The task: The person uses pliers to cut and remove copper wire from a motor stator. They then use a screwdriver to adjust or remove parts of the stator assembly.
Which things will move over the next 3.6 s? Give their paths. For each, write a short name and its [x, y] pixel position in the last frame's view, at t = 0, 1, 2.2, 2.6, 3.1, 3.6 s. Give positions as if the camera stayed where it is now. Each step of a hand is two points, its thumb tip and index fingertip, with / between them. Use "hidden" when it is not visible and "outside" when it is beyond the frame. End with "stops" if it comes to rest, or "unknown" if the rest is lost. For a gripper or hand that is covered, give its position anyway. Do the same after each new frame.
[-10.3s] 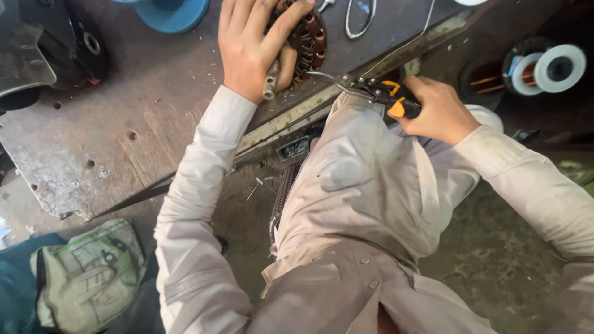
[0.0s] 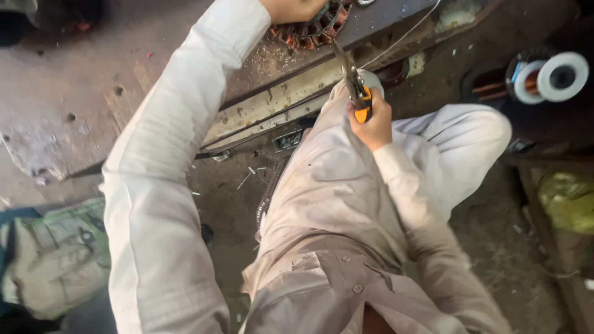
black and orange metal snips: [355, 83] [363, 78] [318, 91] [362, 80] [381, 70] [369, 87]
copper-wound motor stator with shaft: [308, 11] outside outside outside outside outside
left hand: outside/[331, 7] [286, 26]/outside [340, 134]/[304, 117] [366, 123]/[340, 116] [388, 128]/[361, 89] outside
right hand: [352, 103]/[362, 96] [352, 102]/[368, 90] [322, 121]/[318, 105] [351, 109]/[348, 91] [382, 105]/[367, 90] [352, 140]/[359, 118]

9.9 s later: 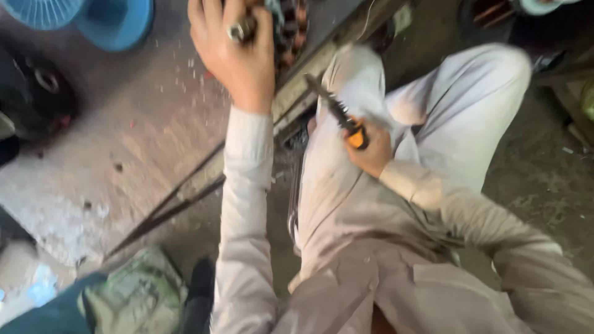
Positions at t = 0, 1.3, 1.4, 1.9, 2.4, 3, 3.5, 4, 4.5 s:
black and orange metal snips: [338, 111] [344, 83] [336, 83] [326, 80] [347, 83] [337, 88] [340, 80] [333, 87] [346, 76]
copper-wound motor stator with shaft: [265, 28] outside outside outside outside [255, 2] [263, 0] [281, 7] [276, 8]
right hand: [342, 127]/[348, 117] [355, 123]/[352, 108] [345, 117]/[346, 106] [338, 113]/[340, 102] [353, 135]/[356, 134] [349, 139]/[342, 128] [352, 124]/[347, 112] [338, 109]/[345, 103] [350, 115]/[355, 107]

